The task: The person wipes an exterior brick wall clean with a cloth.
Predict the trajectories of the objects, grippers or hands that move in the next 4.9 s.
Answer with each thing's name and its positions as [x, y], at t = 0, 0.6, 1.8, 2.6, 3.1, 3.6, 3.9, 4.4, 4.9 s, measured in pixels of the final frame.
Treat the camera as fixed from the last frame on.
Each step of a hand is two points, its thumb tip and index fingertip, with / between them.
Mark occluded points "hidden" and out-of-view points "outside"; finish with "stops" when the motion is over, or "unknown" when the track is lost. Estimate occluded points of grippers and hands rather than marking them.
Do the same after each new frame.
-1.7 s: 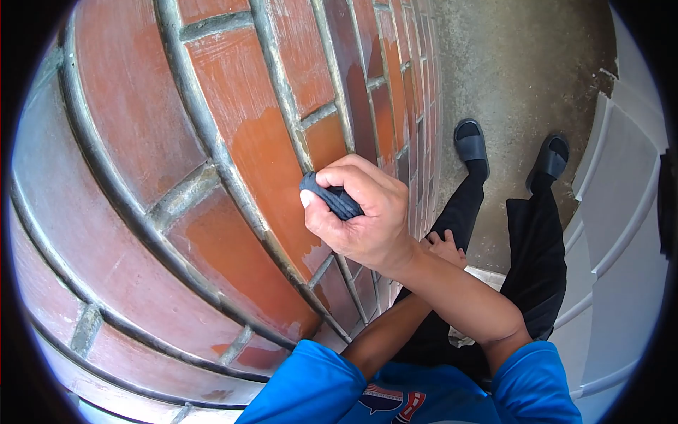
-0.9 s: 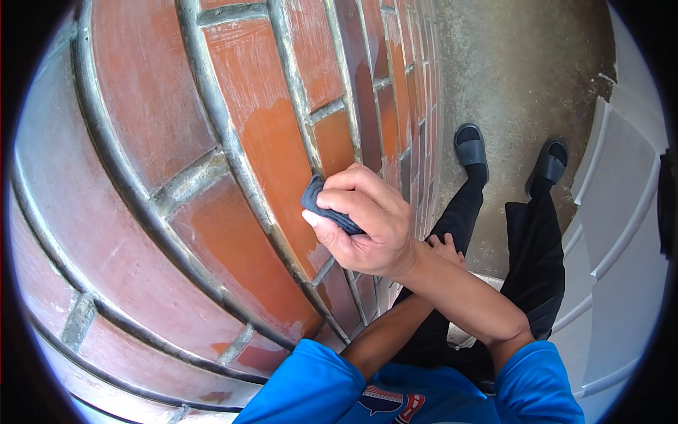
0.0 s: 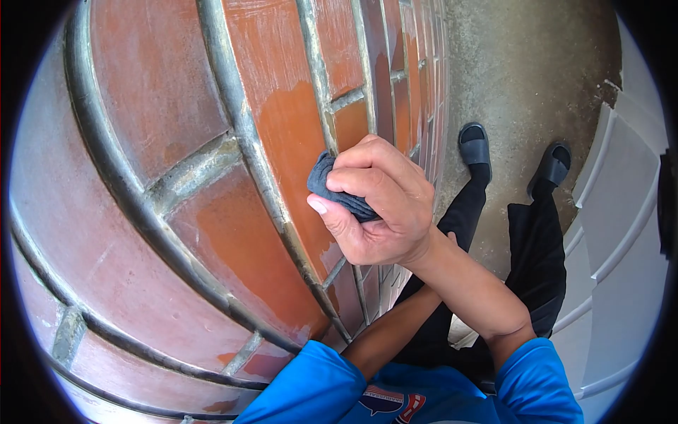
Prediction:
dark gray cloth: [337, 192] [329, 123] [318, 283] outside [418, 16] [422, 17] [421, 18] [421, 17] [413, 43]
left hand: [454, 249]/[441, 237] [460, 254]/[445, 238] [467, 255]/[451, 240] [459, 256]/[446, 238] [468, 254]/[450, 240] stops
right hand: [311, 200]/[332, 182] [305, 131]/[333, 114] [331, 287]/[333, 283] outside [408, 1]/outside outside outside [405, 2]/outside [393, 30]/[395, 20]

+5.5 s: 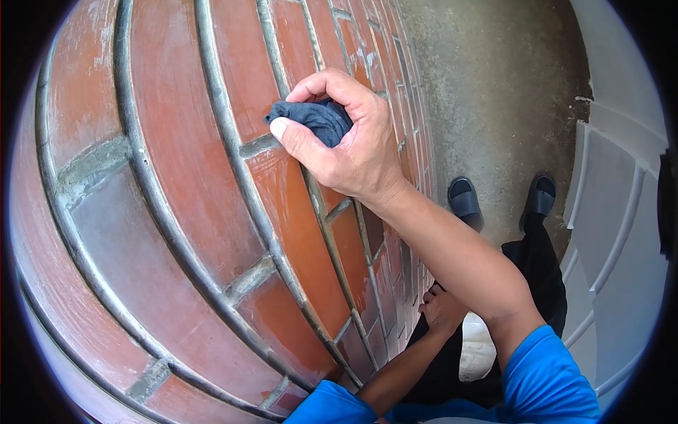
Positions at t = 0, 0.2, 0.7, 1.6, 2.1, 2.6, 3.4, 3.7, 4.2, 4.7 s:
dark gray cloth: [316, 118] [317, 114] [317, 113] [304, 204] [203, 268] [406, 170] [390, 60] [384, 38] stops
left hand: [470, 300]/[444, 286] [470, 301]/[447, 288] [469, 301]/[445, 287] [464, 299]/[446, 287] [471, 293]/[453, 276] [468, 301]/[448, 287] [463, 291]/[445, 285] [464, 288]/[445, 282] stops
right hand: [286, 127]/[297, 113] [286, 123]/[297, 112] [287, 124]/[297, 111] [292, 198]/[295, 190] [207, 255]/[205, 254] [404, 171]/[408, 167] [379, 54]/[381, 53] [371, 33]/[373, 28] [370, 34]/[376, 33] [372, 33]/[378, 34]

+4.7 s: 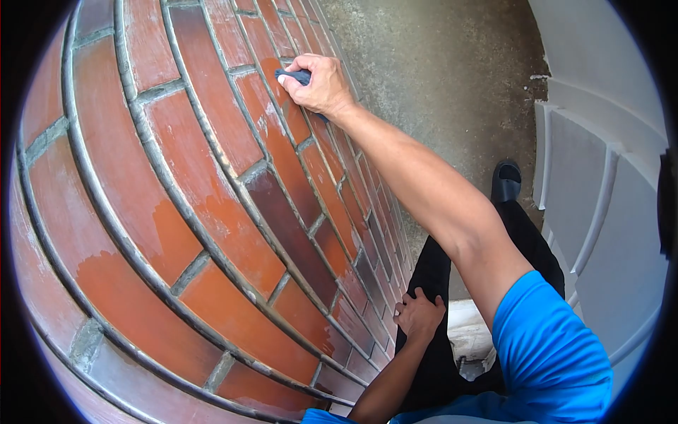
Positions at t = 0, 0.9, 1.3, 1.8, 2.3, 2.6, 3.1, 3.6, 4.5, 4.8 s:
dark gray cloth: [298, 77] [290, 75] [285, 67] [290, 59] [298, 58] [310, 67] [379, 168] [517, 227] [310, 68] [310, 72]
left hand: [437, 299]/[418, 296] [438, 298]/[419, 295] [438, 298]/[419, 295] [439, 297]/[419, 295] [439, 297]/[419, 294] [439, 297]/[418, 295] [443, 295]/[422, 291] [404, 251]/[376, 231] [293, 79]/[286, 60] [293, 79]/[292, 64]
right hand: [283, 77]/[291, 74] [275, 75]/[282, 72] [273, 68]/[281, 66] [278, 58]/[284, 58] [287, 58]/[294, 57] [298, 66]/[304, 66] [358, 139]/[364, 144] [516, 197]/[509, 192] [299, 64]/[304, 64] [297, 70]/[303, 71]

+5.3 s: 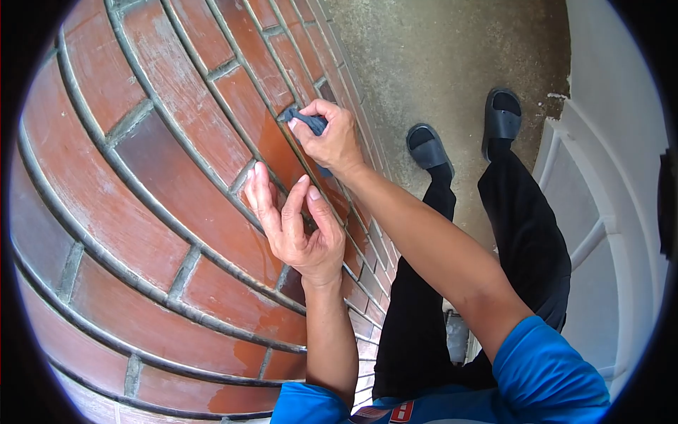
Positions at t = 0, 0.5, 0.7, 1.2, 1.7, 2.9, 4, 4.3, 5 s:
dark gray cloth: [310, 123] [310, 120] [312, 118] [310, 147] [331, 121] [274, 26] [317, 98] [309, 150] [292, 163]
left hand: [307, 189]/[305, 177] [308, 192]/[307, 180] [309, 193]/[306, 181] [372, 232]/[368, 220] [433, 271]/[423, 256] [434, 262]/[424, 253] [440, 270]/[426, 257] stops
right hand: [295, 123]/[304, 119] [296, 119]/[306, 115] [298, 120]/[308, 115] [297, 146]/[304, 139] [316, 115]/[324, 111] [262, 26]/[274, 21] [313, 83]/[329, 73] [300, 157]/[308, 148] [284, 190]/[290, 180]

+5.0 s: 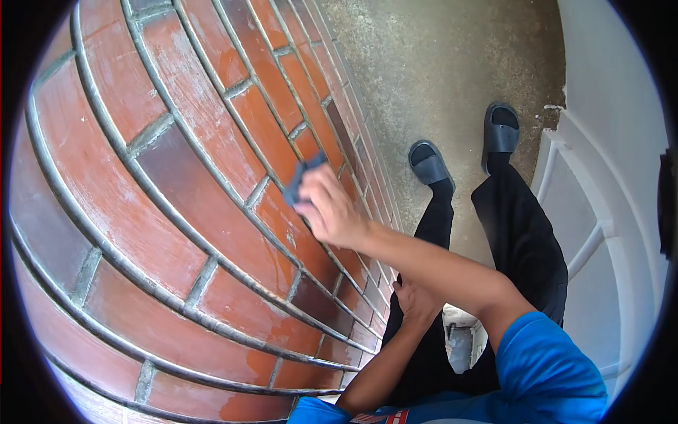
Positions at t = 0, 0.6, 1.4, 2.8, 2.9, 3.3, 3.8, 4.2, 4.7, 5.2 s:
dark gray cloth: [303, 179] [268, 196] [189, 33] [367, 166] [394, 162] [445, 212] [267, 255] hidden outside [327, 190]
left hand: [445, 282]/[429, 267] [452, 281]/[439, 262] [443, 287]/[431, 272] [451, 286]/[435, 273] [452, 282]/[437, 270] [431, 294]/[421, 278] [450, 291]/[427, 265] [437, 286]/[426, 267] [436, 277]/[418, 254] [434, 265]/[408, 245]
right hand: [295, 205]/[301, 195] [254, 250]/[250, 244] [185, 87]/[194, 59] [379, 161]/[366, 155] [414, 153]/[395, 147] [466, 234]/[439, 177] [262, 292]/[270, 234] unknown

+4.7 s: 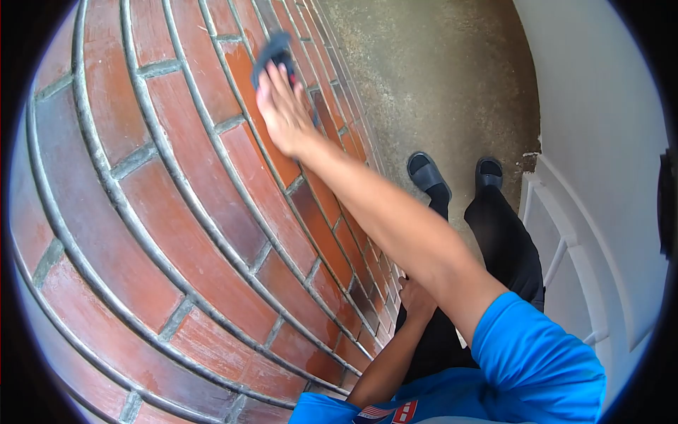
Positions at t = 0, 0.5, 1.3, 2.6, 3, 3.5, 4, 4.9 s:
dark gray cloth: [275, 64] [369, 224] [120, 10] [399, 14] [328, 38] [331, 78] [312, 3] outside
left hand: [438, 281]/[426, 267] [436, 269]/[420, 259] [428, 261]/[416, 251] [424, 137]/[407, 131] [408, 128]/[386, 127] [405, 165]/[388, 162] [388, 137]/[377, 133] [392, 133]/[378, 136]
right hand: [259, 93]/[265, 71] [356, 208]/[362, 207] [81, 71]/[123, 7] [417, 8]/outside [325, 26]/[335, 22] [325, 69]/[335, 75] outside/[312, 1] outside

